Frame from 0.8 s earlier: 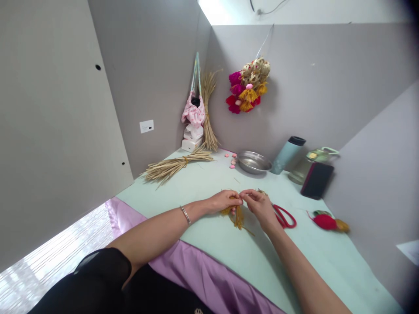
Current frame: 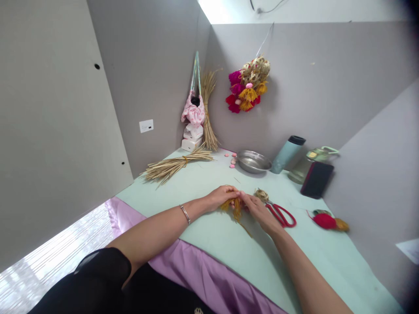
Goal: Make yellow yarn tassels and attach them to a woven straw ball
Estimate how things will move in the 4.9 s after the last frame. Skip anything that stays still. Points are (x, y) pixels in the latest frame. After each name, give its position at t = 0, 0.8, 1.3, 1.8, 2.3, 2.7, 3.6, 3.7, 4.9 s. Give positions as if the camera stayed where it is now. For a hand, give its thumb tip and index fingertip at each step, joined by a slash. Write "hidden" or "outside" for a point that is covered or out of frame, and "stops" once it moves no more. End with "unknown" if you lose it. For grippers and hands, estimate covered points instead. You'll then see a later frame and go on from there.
left hand: (244, 194)/(240, 197) (243, 196)/(239, 197) (241, 195)/(237, 196) (241, 193)/(238, 195) (241, 194)/(236, 196) (240, 194)/(237, 197) (245, 200)/(241, 200) (246, 204)/(242, 203) (241, 194)/(237, 193)
right hand: (239, 192)/(239, 205) (241, 193)/(239, 194) (238, 195)/(237, 200) (243, 191)/(241, 193) (261, 183)/(255, 183) (240, 193)/(239, 194) (243, 193)/(243, 202) (246, 190)/(241, 193) (243, 191)/(242, 200)

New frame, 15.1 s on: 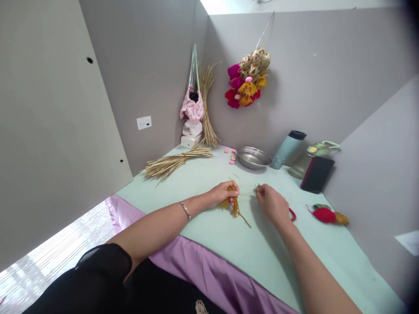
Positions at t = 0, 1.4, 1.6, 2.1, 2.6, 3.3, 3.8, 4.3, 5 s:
right hand: (253, 190)/(254, 190) (236, 201)/(238, 205) (238, 196)/(239, 204) (241, 197)/(242, 199) (242, 191)/(244, 191) (241, 189)/(242, 201) (241, 190)/(241, 193) (238, 190)/(240, 192) (239, 189)/(237, 197)

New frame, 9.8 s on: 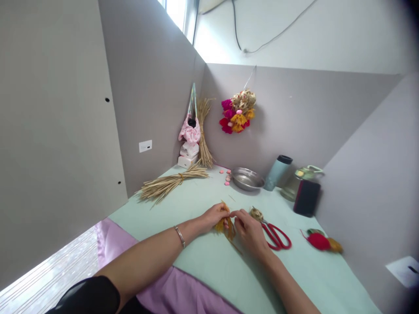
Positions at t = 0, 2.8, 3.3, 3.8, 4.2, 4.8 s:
yellow yarn tassel with pink bead: (225, 225) hidden (226, 195) (228, 211) (221, 208) (223, 204)

